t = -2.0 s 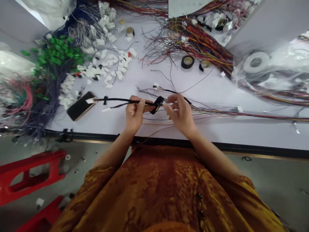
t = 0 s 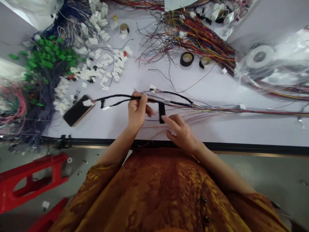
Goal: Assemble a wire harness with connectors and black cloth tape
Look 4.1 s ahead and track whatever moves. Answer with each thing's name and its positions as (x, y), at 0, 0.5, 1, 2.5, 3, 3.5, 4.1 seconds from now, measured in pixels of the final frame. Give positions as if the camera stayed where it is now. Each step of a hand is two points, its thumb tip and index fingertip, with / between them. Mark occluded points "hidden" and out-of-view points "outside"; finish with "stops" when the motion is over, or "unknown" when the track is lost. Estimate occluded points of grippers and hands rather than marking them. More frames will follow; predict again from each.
large black cloth tape roll: (162, 113) (182, 98) (176, 99) (187, 101) (194, 116) (190, 96) (179, 107)
branched wire harness: (192, 106) (204, 108) (204, 111) (202, 109) (200, 107) (198, 106) (193, 113)
left hand: (146, 93)/(145, 99) (168, 108)/(165, 103) (178, 115)/(177, 115) (182, 102)/(178, 102) (174, 100)/(171, 102) (182, 112)/(179, 113) (188, 121)/(189, 122)
right hand: (169, 126)/(164, 113) (182, 98)/(184, 91) (176, 96)/(177, 87) (185, 122)/(181, 115) (190, 120)/(192, 105) (189, 95)/(189, 87) (178, 106)/(178, 96)

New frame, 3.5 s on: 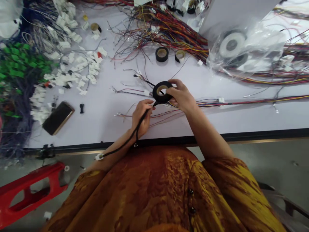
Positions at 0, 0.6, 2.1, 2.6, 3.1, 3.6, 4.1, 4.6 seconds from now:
large black cloth tape roll: (163, 92) (155, 105) (177, 102) (176, 107) (186, 98) (197, 88) stops
branched wire harness: (170, 102) (168, 109) (171, 104) (170, 104) (166, 99) (163, 101) (166, 101) (164, 94)
left hand: (154, 109)/(154, 110) (164, 118)/(165, 118) (168, 105)/(167, 105) (169, 104)/(162, 102) (164, 99)/(159, 100) (157, 107)/(158, 106) (156, 106)/(159, 103) (159, 115)/(160, 116)
right hand: (163, 91)/(164, 84) (156, 104)/(156, 94) (172, 107)/(167, 92) (171, 109)/(171, 104) (156, 127)/(157, 130) (159, 102)/(160, 106) (160, 102)/(161, 104) (161, 98)/(164, 98)

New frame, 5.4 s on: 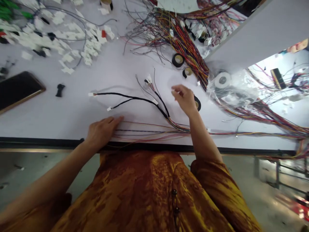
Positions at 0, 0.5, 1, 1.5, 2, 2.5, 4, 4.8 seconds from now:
branched wire harness: (168, 117) (167, 116) (170, 114) (169, 115) (166, 117) (166, 117) (169, 111) (170, 111)
left hand: (117, 122)/(121, 117) (154, 121)/(160, 115) (154, 113)/(158, 108) (131, 110)/(134, 103) (103, 125)/(106, 123) (100, 121)/(101, 121) (161, 108)/(162, 107) (164, 105)/(164, 104)
right hand: (171, 91)/(171, 88) (165, 117)/(164, 109) (167, 109)/(166, 109) (176, 115)/(176, 115) (175, 127)/(173, 124) (167, 122)/(167, 124) (168, 107)/(170, 108) (171, 106)/(172, 108)

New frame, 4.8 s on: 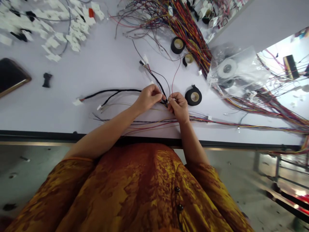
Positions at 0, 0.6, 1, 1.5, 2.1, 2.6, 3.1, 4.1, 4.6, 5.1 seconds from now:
left hand: (160, 97)/(160, 95) (154, 91)/(156, 91) (105, 69)/(91, 59) (109, 81)/(101, 70) (107, 103)/(112, 100) outside outside (38, 130)/(45, 127) (102, 76)/(101, 65) (129, 88)/(130, 88)
right hand: (168, 97)/(170, 100) (176, 92)/(175, 95) (188, 90)/(182, 94) (108, 76)/(109, 83) (124, 59)/(126, 65) (116, 71)/(112, 65) (62, 60)/(50, 45) (173, 140)/(169, 131) (127, 78)/(125, 75) (124, 62)/(124, 63)

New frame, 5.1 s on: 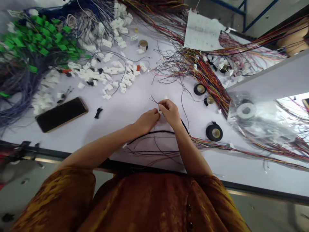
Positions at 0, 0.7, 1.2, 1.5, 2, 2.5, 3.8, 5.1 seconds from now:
left hand: (157, 122)/(158, 122) (141, 112)/(141, 111) (140, 108)/(141, 111) (140, 109)/(140, 112) (140, 110)/(141, 112) (142, 111)/(142, 114) (146, 114)/(143, 117) (143, 111)/(141, 115)
right hand: (159, 105)/(159, 105) (148, 110)/(150, 108) (146, 114)/(148, 116) (145, 114)/(148, 115) (146, 113)/(149, 117) (147, 115)/(150, 117) (147, 117)/(148, 120) (148, 116)/(148, 121)

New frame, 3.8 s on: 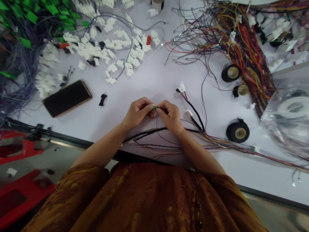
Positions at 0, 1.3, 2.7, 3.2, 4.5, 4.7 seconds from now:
large black cloth tape roll: (238, 131) (238, 131) (238, 131) (230, 131) (179, 127) (162, 118)
branched wire harness: (204, 133) (205, 134) (209, 142) (213, 147) (220, 149) (219, 151)
small green connector: (154, 108) (151, 106) (144, 119) (144, 118) (146, 117) (152, 119)
left hand: (156, 106)/(152, 109) (152, 102)/(150, 106) (155, 123)/(150, 123) (155, 119)/(150, 120) (159, 118)/(155, 119) (165, 123)/(159, 123)
right hand: (157, 108)/(158, 112) (157, 108)/(158, 113) (160, 122)/(158, 122) (235, 130)/(242, 124) (177, 136)/(181, 119) (170, 141)/(178, 125)

